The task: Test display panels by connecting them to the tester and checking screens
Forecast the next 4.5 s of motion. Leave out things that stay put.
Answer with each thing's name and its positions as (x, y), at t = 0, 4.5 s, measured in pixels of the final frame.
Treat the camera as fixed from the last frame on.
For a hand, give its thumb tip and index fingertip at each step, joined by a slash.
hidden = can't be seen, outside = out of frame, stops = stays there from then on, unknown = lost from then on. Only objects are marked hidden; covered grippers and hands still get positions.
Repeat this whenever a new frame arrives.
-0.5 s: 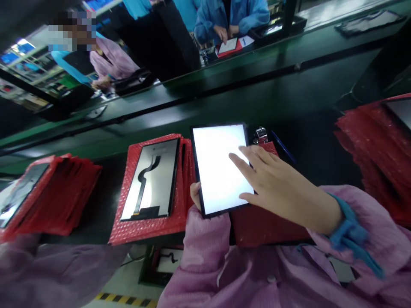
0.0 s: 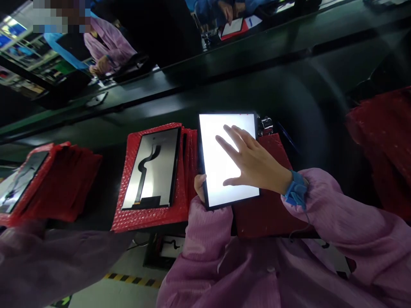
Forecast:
display panel with flex cable: (229, 159) (260, 173)
left hand: (204, 171)/(218, 162) (252, 189)/(260, 159)
right hand: (225, 180)/(216, 138) (248, 127)/(250, 113)

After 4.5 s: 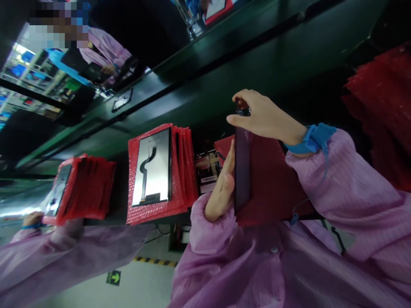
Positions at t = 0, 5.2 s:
left hand: (228, 179)/(239, 149) (228, 168)/(227, 134)
right hand: (227, 118)/(229, 103) (223, 117)/(230, 115)

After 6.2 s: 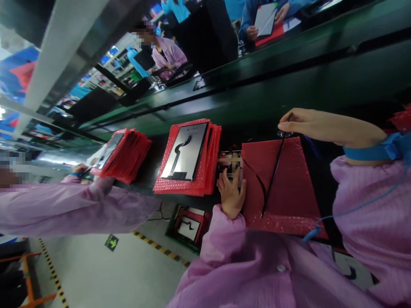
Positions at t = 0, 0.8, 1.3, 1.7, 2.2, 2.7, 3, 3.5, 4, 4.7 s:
display panel with flex cable: (273, 175) (283, 179) (277, 175) (274, 176) stops
orange tester ribbon cable: hidden hidden (242, 151) (249, 152) (249, 157) (247, 158) (246, 159) (246, 159) (239, 157) (228, 154)
left hand: (243, 180)/(238, 168) (245, 184)/(238, 170) (242, 184)/(251, 170) (243, 146)/(249, 145) (246, 156)/(248, 157) (241, 157)/(249, 156) (244, 156)/(244, 162) (244, 155)/(244, 162) (226, 144)/(227, 133) (265, 204)/(246, 176)
right hand: (277, 125)/(278, 127) (292, 135)/(298, 117) (296, 143)/(299, 128) (263, 154)/(267, 157) (254, 161)/(253, 161) (246, 163)/(246, 167) (248, 164)/(247, 167) (248, 162)/(248, 166) (261, 146)/(258, 155) (299, 138)/(294, 138)

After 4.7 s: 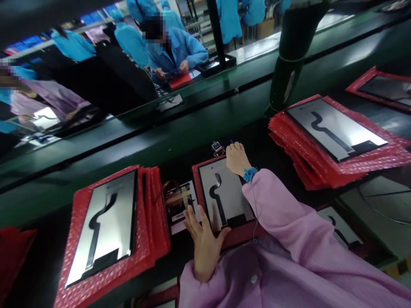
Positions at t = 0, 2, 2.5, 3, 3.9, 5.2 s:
display panel with flex cable: (333, 128) (333, 128) (333, 128) (333, 128) (306, 170) (229, 191)
red bubble wrap sleeve: (335, 136) (335, 136) (335, 136) (335, 136) (307, 179) (228, 210)
left hand: (226, 223)/(198, 207) (80, 292)/(57, 305) unknown
right hand: (228, 153)/(226, 154) (213, 149)/(208, 137) (213, 150)/(209, 138) (243, 171)/(243, 153) (285, 219)/(276, 220) (241, 192)/(238, 182)

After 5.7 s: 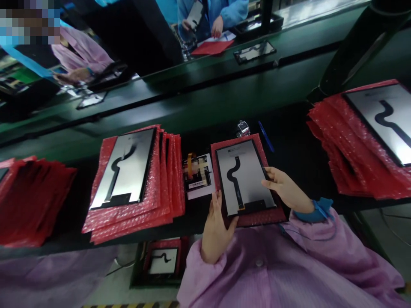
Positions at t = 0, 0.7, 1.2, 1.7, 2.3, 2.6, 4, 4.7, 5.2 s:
stack of panels in red sleeves: (366, 144) (366, 144) (366, 144) (366, 144) (366, 144) (366, 144) (365, 146) (340, 144) (340, 144)
blue pen: (266, 136) (266, 131) (271, 192) (269, 196) (267, 201) (266, 203) outside (375, 159) (288, 166)
blue pen cap: hidden hidden hidden (221, 209) (229, 206) (229, 206) hidden (294, 163) (248, 191)
left hand: (235, 214)/(216, 191) (228, 198)/(232, 186) (260, 207)/(262, 209) (224, 214)/(229, 210) (230, 207)/(231, 202) (230, 207)/(231, 202) unknown
right hand: (259, 180)/(256, 170) (268, 141)/(271, 138) (248, 197)/(257, 210) unknown

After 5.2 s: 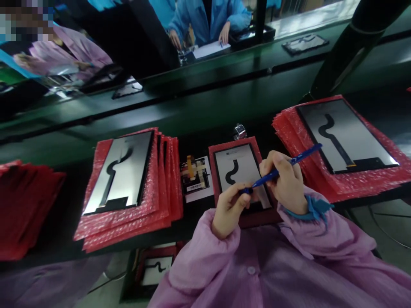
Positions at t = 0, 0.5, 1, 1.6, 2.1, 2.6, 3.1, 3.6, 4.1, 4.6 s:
blue pen: (284, 166) (256, 163) (259, 148) stops
blue pen cap: (247, 191) (239, 178) (252, 165) hidden hidden hidden hidden hidden hidden hidden
orange tester ribbon cable: (190, 166) (190, 166) (190, 166) (195, 156) (195, 152) (202, 159) (192, 161) stops
left hand: (250, 192)/(253, 187) (239, 179)/(232, 164) (212, 170)/(213, 161) (195, 163)/(199, 156) (197, 154)/(199, 154) (201, 158)/(205, 166) (208, 170)/(209, 177) (212, 174)/(210, 182) stops
right hand: (273, 152)/(268, 175) (241, 158)/(235, 167) (250, 146)/(247, 147) (229, 181)/(226, 159) (229, 182)/(225, 164) (228, 172)/(227, 151) (212, 175)/(222, 182) (213, 176)/(219, 180) stops

